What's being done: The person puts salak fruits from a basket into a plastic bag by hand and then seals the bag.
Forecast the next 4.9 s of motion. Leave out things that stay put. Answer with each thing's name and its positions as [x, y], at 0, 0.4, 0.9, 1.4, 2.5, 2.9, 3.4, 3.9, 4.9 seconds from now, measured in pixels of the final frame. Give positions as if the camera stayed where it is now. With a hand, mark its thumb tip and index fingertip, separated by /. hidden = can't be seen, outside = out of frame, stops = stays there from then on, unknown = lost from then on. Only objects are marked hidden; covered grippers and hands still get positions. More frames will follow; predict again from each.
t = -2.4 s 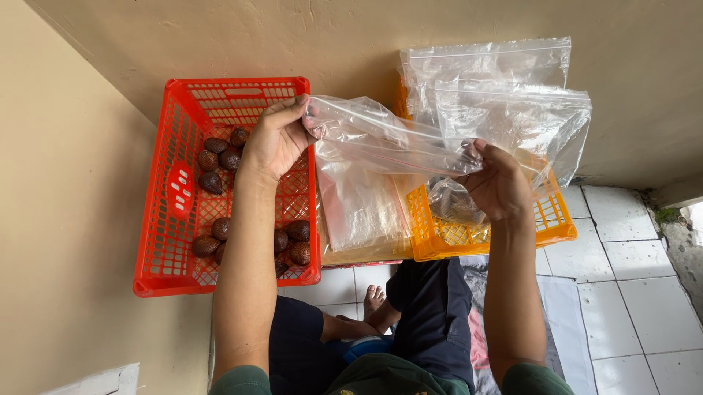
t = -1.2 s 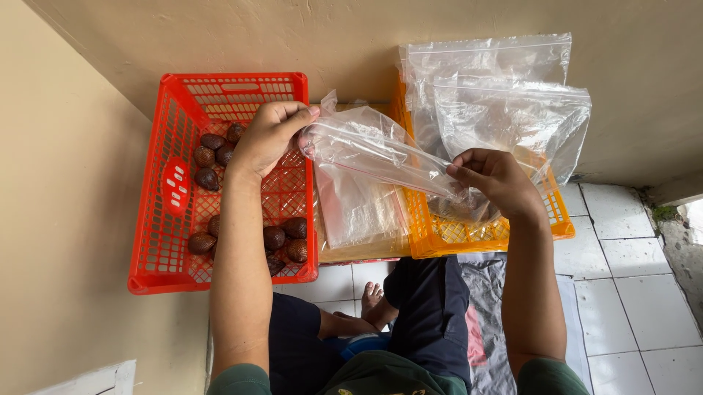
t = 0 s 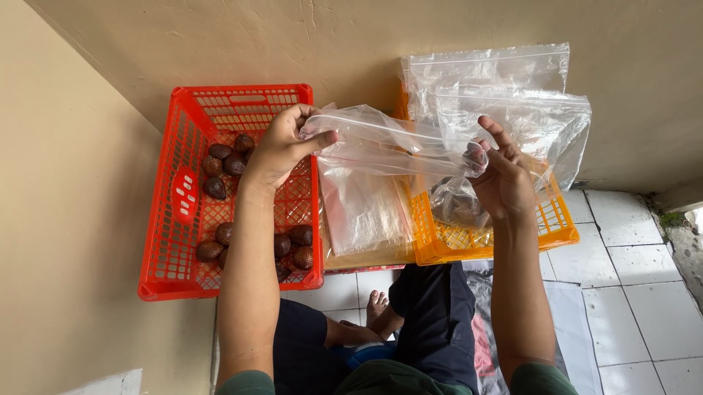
left hand: [348, 132]/[331, 116] [314, 141]/[310, 129] [309, 137]/[308, 129] [311, 110]/[296, 115] [332, 134]/[330, 129] [322, 146]/[318, 155] [319, 139]/[319, 131] [312, 126]/[307, 118] [295, 119]/[306, 112]
right hand: [483, 148]/[482, 122] [446, 163]/[455, 146] [451, 166]/[456, 154] [452, 164]/[464, 168] [479, 148]/[481, 138] [469, 159]/[463, 167] [466, 166]/[461, 154] [453, 178]/[458, 160] [475, 175]/[478, 161]

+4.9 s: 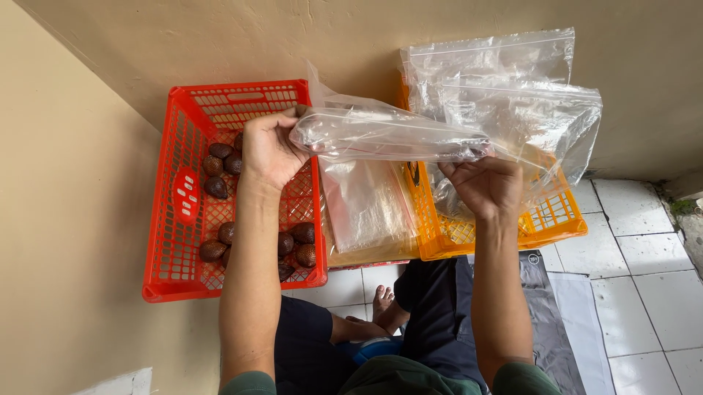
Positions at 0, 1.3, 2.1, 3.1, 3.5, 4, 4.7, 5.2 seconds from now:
clear zip plastic bag: [387, 132] [376, 147] [376, 145] [382, 153] [361, 121] [359, 107] [361, 123] [385, 135]
left hand: [292, 118]/[304, 111] [301, 141]/[301, 119] [298, 147]/[309, 136] [313, 137]/[313, 128] [299, 115]/[300, 106] [293, 111]/[292, 96] [284, 115]/[286, 97] [333, 157]/[335, 162]
right hand: [477, 170]/[480, 155] [442, 165]/[453, 138] [456, 150]/[458, 141] [461, 166]/[454, 157] [436, 159]/[435, 147] [445, 104]/[440, 94] [447, 115]/[439, 116] [469, 106]/[464, 112]

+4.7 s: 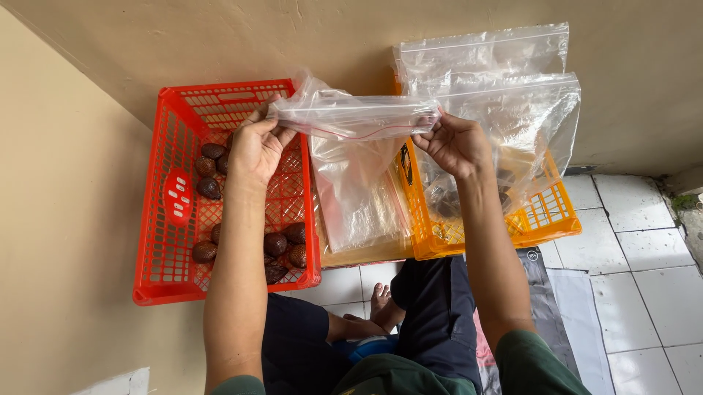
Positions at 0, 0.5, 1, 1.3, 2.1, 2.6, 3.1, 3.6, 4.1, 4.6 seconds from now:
clear zip plastic bag: [354, 121] [377, 133] [365, 123] [362, 127] [350, 125] [349, 127] [351, 136] [369, 138] [361, 130] [353, 116]
left hand: [276, 113]/[277, 96] [324, 155]/[326, 161] [275, 109]/[283, 112] [319, 128]/[270, 86] [322, 121]/[284, 100] [286, 141]/[273, 108] [295, 148]/[292, 142] [290, 141]/[287, 130] [293, 133]/[291, 120] [285, 117]/[279, 109]
right hand: [440, 112]/[432, 113] [463, 103]/[458, 108] [449, 109]/[444, 117] [467, 97]/[448, 109] [397, 141]/[415, 117] [420, 139]/[425, 118] [437, 133]/[431, 132] [460, 116]/[451, 135] [432, 160]/[429, 146] [434, 136]/[434, 124]

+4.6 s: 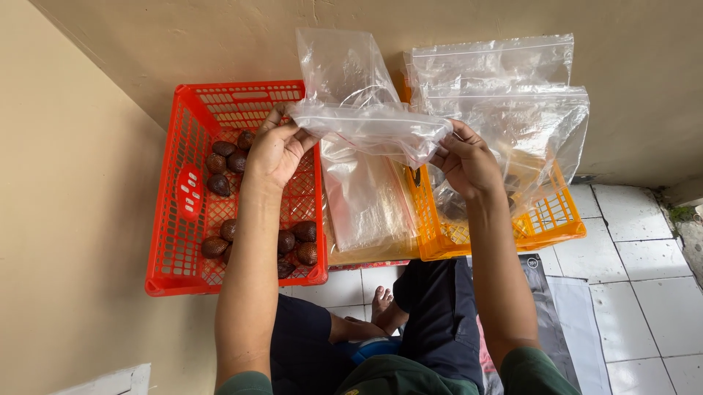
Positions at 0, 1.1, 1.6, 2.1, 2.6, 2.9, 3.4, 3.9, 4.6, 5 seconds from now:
clear zip plastic bag: [365, 118] [373, 125] [398, 150] [387, 136] [384, 144] [385, 166] [379, 167] [375, 183] [371, 193] [370, 195]
left hand: [298, 118]/[293, 110] [277, 100]/[285, 102] [370, 146]/[377, 130] [352, 121]/[345, 118] [326, 131]/[324, 111] [375, 159]/[348, 119] [375, 184]/[380, 185] [365, 197]/[356, 161] [344, 195]/[345, 186] [347, 189]/[348, 170]
right hand: [442, 140]/[443, 129] [466, 132]/[459, 107] [462, 121]/[457, 90] [408, 147]/[396, 136] [421, 174]/[407, 122] [415, 198]/[391, 129] [392, 194]/[365, 130] [388, 189]/[364, 148] [397, 201]/[369, 153] [401, 196]/[371, 155]

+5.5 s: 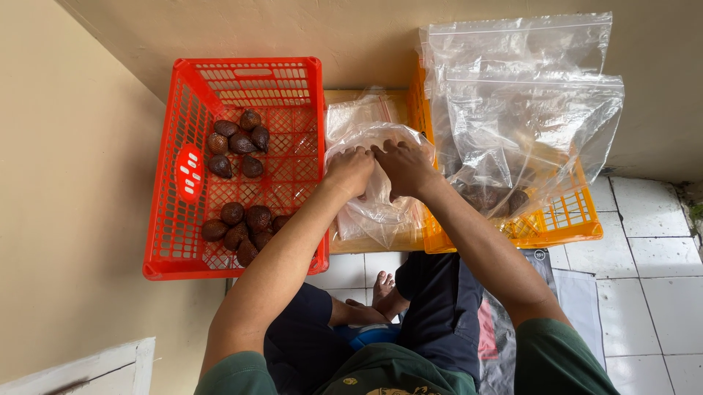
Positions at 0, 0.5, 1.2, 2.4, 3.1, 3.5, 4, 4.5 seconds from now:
clear zip plastic bag: [378, 184] [372, 189] [365, 179] [376, 186] [377, 184] [377, 187] [373, 176] [372, 176]
dark brown salak fruit: [259, 137] [259, 137] [261, 137] [367, 122] [374, 159] [377, 174] stops
left hand: [364, 190]/[366, 160] [385, 169]/[385, 163] [256, 136]/[268, 131] [354, 121]/[372, 105] [375, 163]/[378, 155] [380, 170]/[380, 168] [273, 94]/[269, 88] [257, 132]/[247, 111]
right hand: [394, 200]/[373, 151] [389, 184]/[380, 162] [386, 148]/[383, 142] [396, 140]/[402, 123] [409, 128]/[409, 125] [409, 130]/[409, 127] [404, 132]/[405, 128] [400, 130]/[403, 124]

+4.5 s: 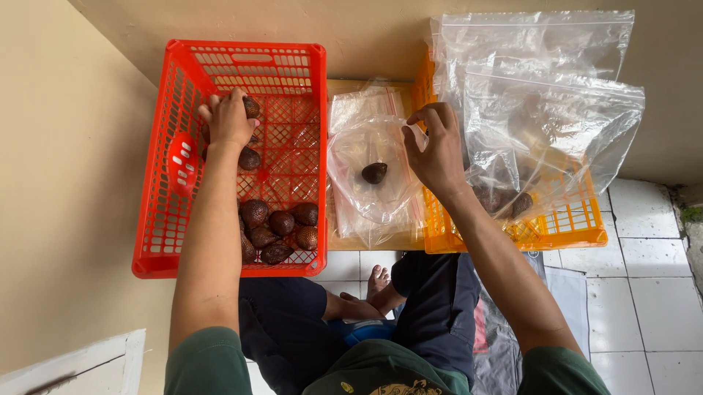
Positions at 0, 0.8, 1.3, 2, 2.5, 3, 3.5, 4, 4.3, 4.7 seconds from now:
brown salak fruit: [249, 108] [330, 99] [385, 164] [375, 155] [365, 157] stops
dark brown salak fruit: [249, 159] [249, 159] [249, 159] [249, 159] [249, 159] [253, 160] [310, 130] [388, 166] [379, 184] [376, 193]
left hand: [253, 122]/[244, 99] [326, 94]/[337, 82] [385, 177]/[385, 158] [381, 161]/[376, 152] [275, 116]/[306, 71] [261, 172]/[246, 140] [309, 152]/[315, 110] [368, 190]/[388, 163] [365, 193]/[381, 176] [371, 182]/[376, 184]
right hand: [407, 128]/[411, 122] [409, 136]/[412, 127] [412, 140]/[404, 136] [411, 142]/[406, 129] [408, 143]/[402, 133] [406, 144]/[403, 135] [403, 139]/[404, 128] [409, 143]/[404, 140] [399, 166]/[406, 160] [392, 202]/[401, 198]

